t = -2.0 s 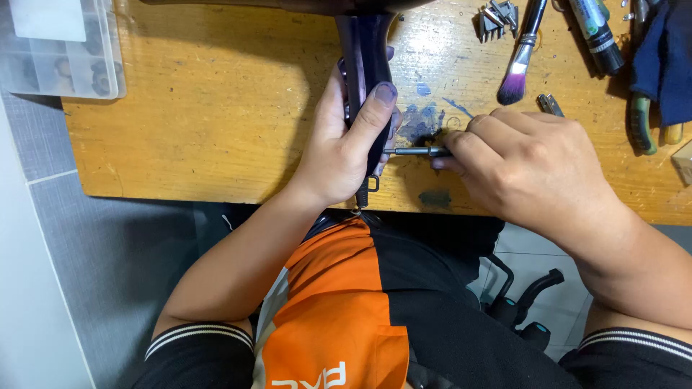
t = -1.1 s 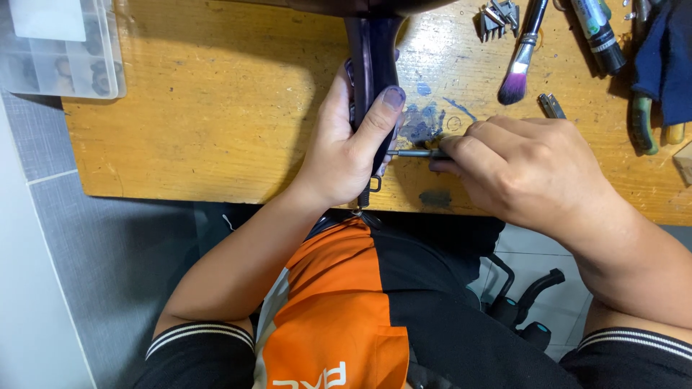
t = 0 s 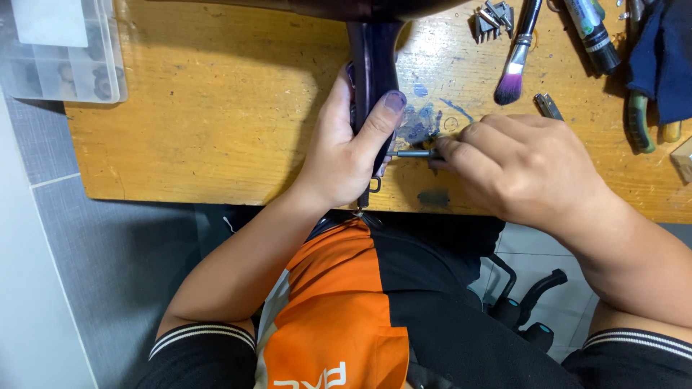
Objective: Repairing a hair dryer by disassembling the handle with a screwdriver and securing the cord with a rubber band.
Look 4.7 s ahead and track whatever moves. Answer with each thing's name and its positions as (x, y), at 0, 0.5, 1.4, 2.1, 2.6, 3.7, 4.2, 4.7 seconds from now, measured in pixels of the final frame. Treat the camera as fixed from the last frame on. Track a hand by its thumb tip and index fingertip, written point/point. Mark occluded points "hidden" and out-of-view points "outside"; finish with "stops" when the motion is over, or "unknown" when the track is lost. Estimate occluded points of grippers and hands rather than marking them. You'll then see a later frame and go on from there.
dark purple hair dryer: (373, 32) (375, 31) (389, 27) (384, 28) (385, 28) (394, 34) stops
left hand: (395, 101)/(389, 76) (399, 100)/(392, 81) (405, 105)/(400, 79) (403, 103)/(394, 87) (404, 103)/(396, 85) (407, 114)/(400, 82) (410, 114)/(397, 85) (412, 116)/(401, 82)
right hand: (447, 144)/(463, 154) (447, 147)/(451, 150) (437, 178)/(443, 150) (445, 146)/(443, 146) (457, 148)/(451, 141) (434, 175)/(452, 170) (446, 169)/(447, 162) (442, 173)/(449, 162)

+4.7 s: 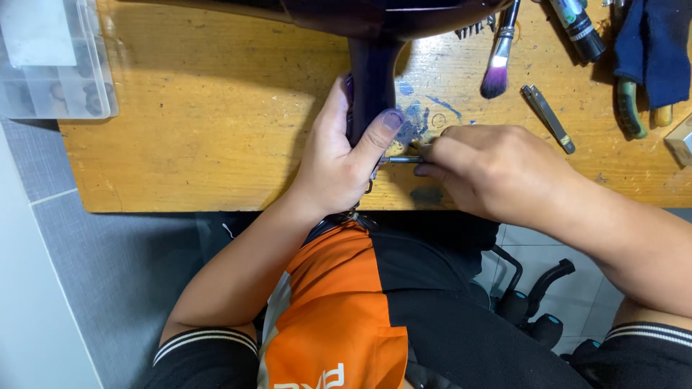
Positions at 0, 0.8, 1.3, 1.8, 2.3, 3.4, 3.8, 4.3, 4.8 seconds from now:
dark purple hair dryer: (373, 35) (377, 35) (373, 35) (377, 51) (316, 22) outside stops
gray precision screwdriver: (426, 160) (424, 165) (423, 165) (422, 173) outside (489, 53) (498, 53) (483, 57) (481, 59)
left hand: (394, 116)/(383, 82) (396, 120)/(388, 80) (391, 123)/(380, 80) (399, 147)/(386, 95) (354, 48)/(334, 33) (418, 45)/(437, 24) (396, 13)/(413, 1) (413, 34)/(417, 29) (439, 68)/outside
right hand: (431, 169)/(437, 158) (421, 175)/(437, 177) (420, 173)/(436, 171) (420, 177)/(446, 185) (480, 14)/(500, 2) (487, 59)/(485, 40) (495, 58)/(502, 36) (478, 60)/(486, 38) (472, 64)/(484, 40)

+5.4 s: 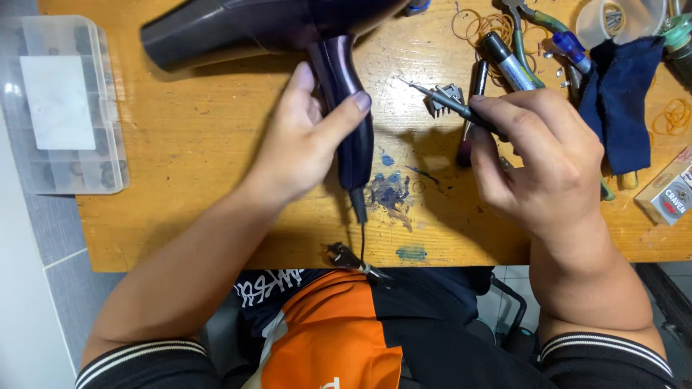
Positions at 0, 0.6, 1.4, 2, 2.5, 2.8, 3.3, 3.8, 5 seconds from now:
dark purple hair dryer: (316, 28) (342, 53) (355, 64) (351, 63) (356, 68) (361, 71) (373, 79) (362, 70) (343, 44)
gray precision screwdriver: (467, 112) (460, 125) (476, 136) (478, 134) (466, 132) (465, 133) (467, 144) (474, 129) (465, 118)
left hand: (366, 101)/(352, 79) (372, 117)/(358, 102) (336, 91)/(378, 113) (320, 89)/(386, 105) (325, 94)/(375, 138) (332, 99)/(379, 140) (347, 106)/(385, 151) (334, 99)/(383, 143) (336, 93)/(372, 123)
right hand: (480, 121)/(475, 100) (472, 125)/(475, 118) (487, 138)/(494, 129) (490, 132)/(494, 125) (478, 132)/(483, 128) (472, 132)/(476, 128) (473, 153)/(486, 126) (517, 138)/(554, 97) (504, 117)/(489, 139)

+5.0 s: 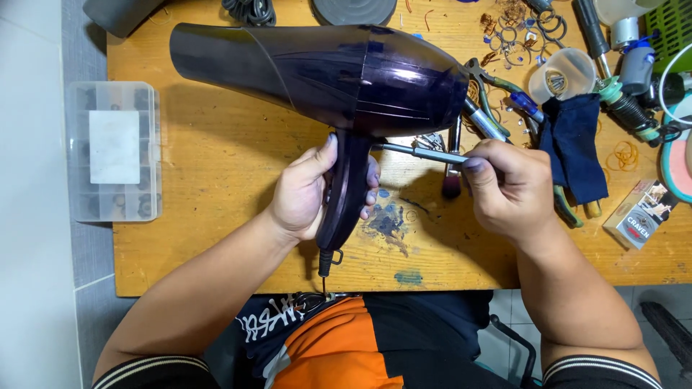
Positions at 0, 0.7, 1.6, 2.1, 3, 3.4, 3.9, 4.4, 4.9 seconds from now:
right hand: (473, 155)/(465, 173) (454, 163)/(457, 164) (454, 162)/(459, 158) (456, 159)/(458, 153) (450, 158)/(453, 150) (448, 166)/(457, 154) (444, 166)/(449, 154) stops

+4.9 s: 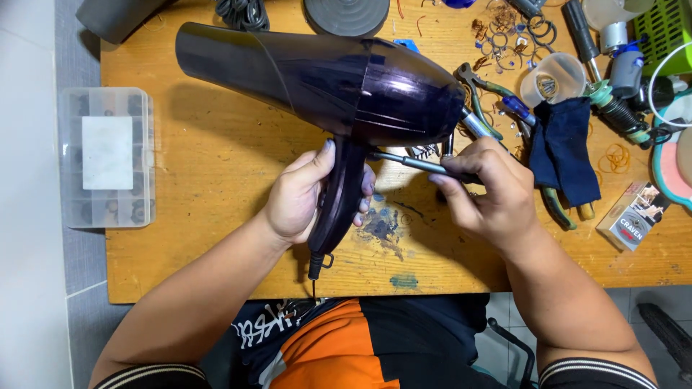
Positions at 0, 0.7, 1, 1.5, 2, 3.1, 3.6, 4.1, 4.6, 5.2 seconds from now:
dark purple hair dryer: (346, 110) (349, 112) (351, 111) (352, 111) (356, 116) (358, 117) (358, 120) (361, 123) stops
gray precision screwdriver: (426, 165) (427, 166) (428, 166) (430, 166) (432, 172) (424, 175) (421, 180) (421, 180) (417, 184) (424, 174)
left hand: (337, 142)/(364, 168) (339, 143)/(366, 171) (341, 143)/(367, 171) (341, 142)/(368, 172) (344, 152)/(370, 182) (344, 149)/(371, 184) (349, 153)/(370, 189) (347, 151)/(372, 188) (347, 162)/(369, 190) (340, 145)/(371, 184)
right hand: (435, 171)/(443, 163) (436, 172)/(438, 163) (427, 178)/(440, 151) (438, 172)/(440, 165) (437, 172)/(436, 177) (430, 182)/(427, 172) (425, 183)/(430, 212) (428, 183)/(420, 182) (420, 181)/(417, 199) (433, 179)/(429, 187)

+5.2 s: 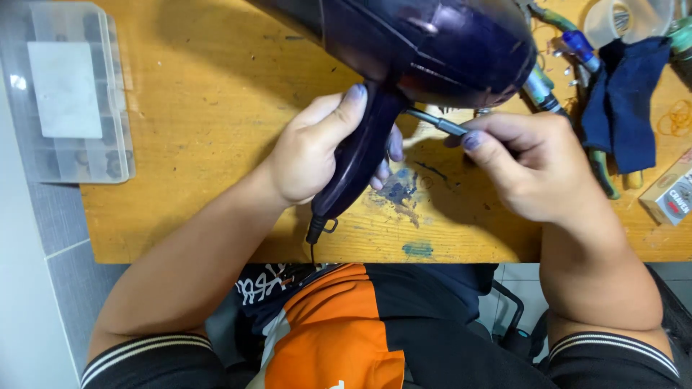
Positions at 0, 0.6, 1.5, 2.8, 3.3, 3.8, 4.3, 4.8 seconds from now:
dark purple hair dryer: (389, 65) (389, 74) (319, 98) (333, 106) (316, 117) (328, 116) (340, 111) (352, 105)
gray precision screwdriver: (456, 130) (480, 129) (436, 175) (434, 167) (441, 201) (426, 205) (423, 206) (425, 199)
left hand: (361, 89)/(395, 141) (354, 83)/(395, 143) (276, 48)/(349, 114) (355, 75)/(359, 75) (318, 94)/(347, 144) (346, 102)/(358, 146) (370, 108)/(372, 142) (392, 101)/(371, 100)
right hand: (468, 137)/(460, 145) (493, 138)/(476, 153) (448, 185)/(445, 169) (444, 173)/(444, 163) (455, 207)/(463, 193) (443, 216)/(447, 198) (436, 221)/(439, 207) (434, 208)/(440, 190)

